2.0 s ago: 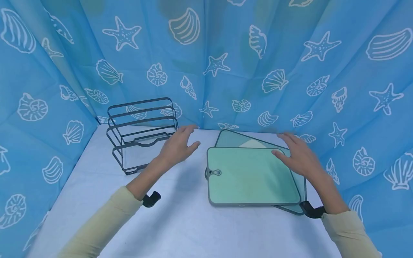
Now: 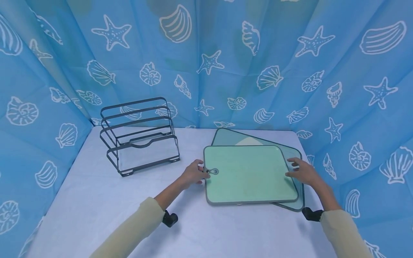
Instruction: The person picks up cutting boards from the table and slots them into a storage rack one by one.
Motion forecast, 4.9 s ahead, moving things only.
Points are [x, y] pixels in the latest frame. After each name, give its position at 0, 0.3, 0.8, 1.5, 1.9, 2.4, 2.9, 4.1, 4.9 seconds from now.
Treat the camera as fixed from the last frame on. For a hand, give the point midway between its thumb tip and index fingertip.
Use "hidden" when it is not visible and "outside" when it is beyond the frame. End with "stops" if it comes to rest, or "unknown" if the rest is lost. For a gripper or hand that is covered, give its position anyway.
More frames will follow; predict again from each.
green cutting board with gray rim: [249, 174] [249, 174] [249, 174] [245, 176] [241, 179] [238, 178] [238, 168] [230, 147] [204, 126]
left hand: [209, 168] [210, 168] [211, 167] [208, 169] [203, 171] [201, 169] [197, 158] [177, 139] [150, 126]
right hand: [287, 166] [286, 167] [287, 169] [282, 173] [278, 179] [278, 177] [282, 168] [282, 151] [264, 128]

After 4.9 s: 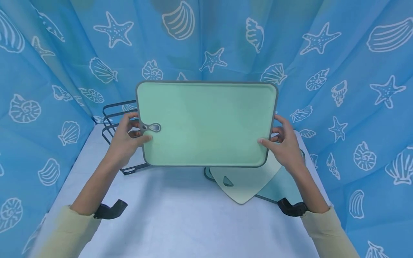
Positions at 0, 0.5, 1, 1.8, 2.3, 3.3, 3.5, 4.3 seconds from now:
green cutting board with gray rim: [206, 125] [188, 115] [167, 106] [145, 94] [133, 85] [119, 70] stops
left hand: [152, 125] [135, 119] [117, 114] [100, 109] [91, 100] [76, 85] stops
right hand: [267, 127] [252, 114] [234, 102] [214, 89] [206, 79] [194, 69] [192, 70] [187, 69]

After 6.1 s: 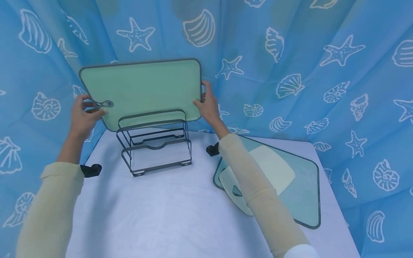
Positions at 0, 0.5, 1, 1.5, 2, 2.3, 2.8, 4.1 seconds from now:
green cutting board with gray rim: [146, 95] [147, 99] [150, 105] [152, 111] [152, 115] stops
left hand: [109, 103] [111, 108] [114, 113] [117, 118] [119, 122] [119, 124] [118, 124] [133, 126]
right hand: [201, 92] [201, 96] [201, 103] [201, 108] [201, 112] [201, 113] [203, 113] [234, 132]

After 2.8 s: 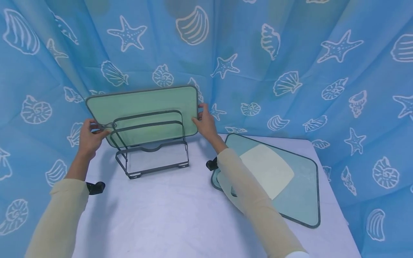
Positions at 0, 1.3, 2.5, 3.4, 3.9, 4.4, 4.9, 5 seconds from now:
small cream cutting board: [259, 176] [259, 176] [259, 176] [259, 176] [258, 180] [257, 182] [258, 186] [258, 187]
left hand: [113, 126] [127, 128] [201, 170] [223, 190] stops
right hand: [199, 112] [231, 132] [265, 150] [276, 155] [276, 157] [276, 160] [279, 165] [279, 166]

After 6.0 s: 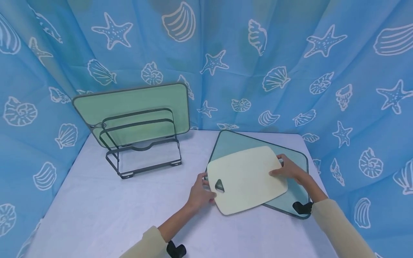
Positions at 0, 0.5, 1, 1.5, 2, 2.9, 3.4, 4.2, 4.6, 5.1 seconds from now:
small cream cutting board: [247, 179] [239, 175] [230, 173] [223, 166] [216, 158] [193, 140] [175, 127] [150, 107] [138, 98] [131, 93]
left hand: [214, 181] [206, 170] [197, 166] [188, 159] [177, 151] [149, 137] [129, 125] [106, 109] [94, 102] [87, 96]
right hand: [273, 164] [270, 164] [265, 166] [262, 161] [259, 153] [243, 133] [229, 119] [209, 97] [199, 88] [191, 82]

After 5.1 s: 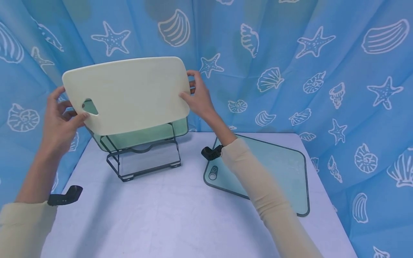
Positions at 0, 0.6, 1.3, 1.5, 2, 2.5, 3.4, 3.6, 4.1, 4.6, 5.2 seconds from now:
small cream cutting board: [129, 96] [127, 92] [129, 100] [129, 104] [132, 114] [135, 120] [137, 128] [137, 130] [139, 133] stops
left hand: [87, 100] [86, 94] [91, 102] [92, 105] [95, 113] [98, 118] [104, 128] [105, 131] [108, 133] stops
right hand: [187, 85] [183, 83] [181, 91] [180, 95] [180, 102] [181, 107] [181, 115] [182, 117] [183, 120] stops

